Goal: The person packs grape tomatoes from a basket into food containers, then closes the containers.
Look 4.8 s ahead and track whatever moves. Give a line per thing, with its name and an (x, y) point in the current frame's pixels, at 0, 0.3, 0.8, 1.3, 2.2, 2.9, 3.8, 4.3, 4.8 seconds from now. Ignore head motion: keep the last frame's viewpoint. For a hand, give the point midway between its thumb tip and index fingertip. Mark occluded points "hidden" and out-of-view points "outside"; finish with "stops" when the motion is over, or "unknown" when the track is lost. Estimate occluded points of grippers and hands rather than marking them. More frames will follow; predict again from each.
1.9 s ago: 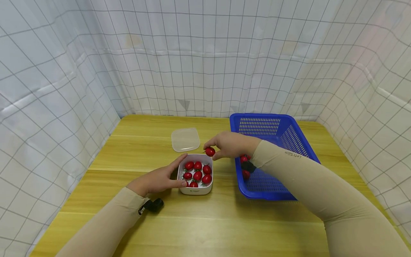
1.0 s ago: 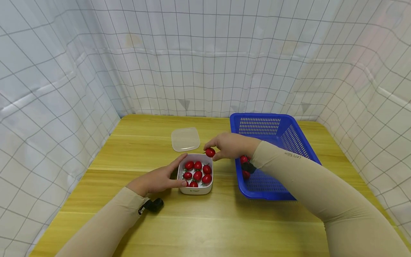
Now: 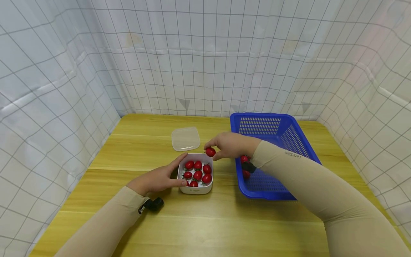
red grape tomato: (211, 152) (211, 152) (211, 152) (211, 152) (210, 151) (206, 154) (193, 170) stops
right hand: (202, 155) (202, 155) (202, 156) (202, 156) (201, 154) (197, 157) (221, 132) (245, 147) (245, 148)

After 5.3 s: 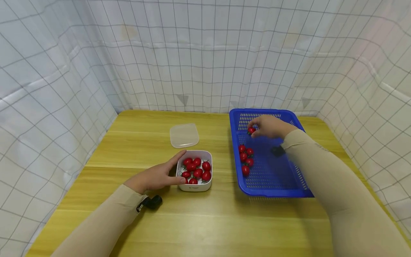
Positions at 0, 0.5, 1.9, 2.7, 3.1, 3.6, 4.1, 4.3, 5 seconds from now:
red grape tomato: (251, 130) (248, 127) (197, 146) (192, 175) stops
right hand: (243, 134) (240, 129) (191, 152) (208, 132) (239, 139) (243, 151) (243, 153) stops

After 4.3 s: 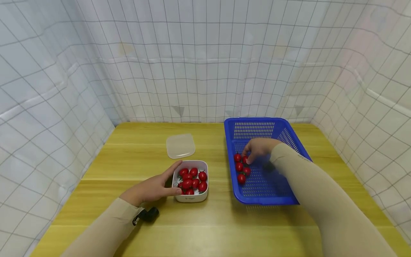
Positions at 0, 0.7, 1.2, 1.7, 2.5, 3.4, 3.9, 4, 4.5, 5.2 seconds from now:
red grape tomato: (245, 159) (245, 159) (245, 159) (248, 153) (234, 137) (200, 152) (192, 158) (191, 158) (189, 159) (183, 174)
right hand: (238, 162) (238, 162) (239, 161) (241, 155) (227, 140) (192, 155) (185, 161) (184, 161) (182, 162) (179, 159)

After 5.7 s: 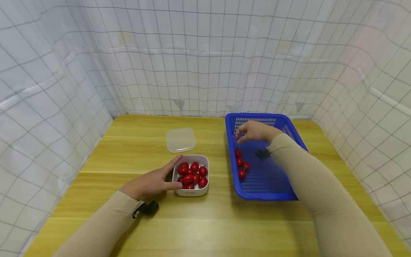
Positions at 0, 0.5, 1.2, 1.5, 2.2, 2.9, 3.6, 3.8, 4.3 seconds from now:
red grape tomato: (238, 152) (237, 152) (237, 149) (237, 149) (237, 145) (235, 128) (211, 136) (206, 139) (198, 146)
right hand: (230, 142) (230, 153) (229, 150) (229, 150) (231, 146) (227, 131) (203, 139) (198, 143) (191, 150)

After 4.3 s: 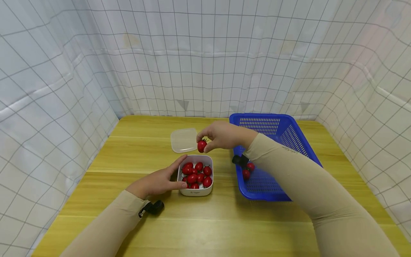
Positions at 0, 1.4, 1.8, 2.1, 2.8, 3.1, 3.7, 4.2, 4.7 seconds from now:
red grape tomato: (202, 146) (195, 153) (201, 167) stops
red grape tomato: (244, 162) (244, 162) (244, 162) (244, 162) (243, 157) (244, 157) (243, 157) (243, 156) (243, 147)
right hand: (195, 150) (188, 153) (213, 136) (239, 153) (236, 160) (236, 160) (236, 160) (236, 160) (236, 149)

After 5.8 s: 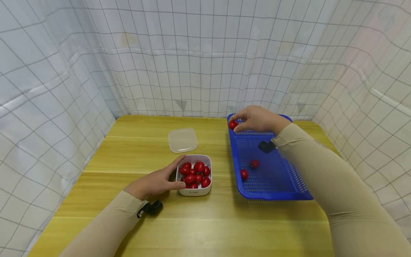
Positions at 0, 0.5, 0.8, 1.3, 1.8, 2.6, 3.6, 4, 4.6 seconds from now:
red grape tomato: (232, 125) (221, 124) (214, 126) (202, 134) (194, 142) (192, 146) (190, 161) stops
right hand: (224, 128) (214, 126) (206, 129) (195, 138) (187, 147) (185, 150) (226, 146) (238, 172) (236, 172)

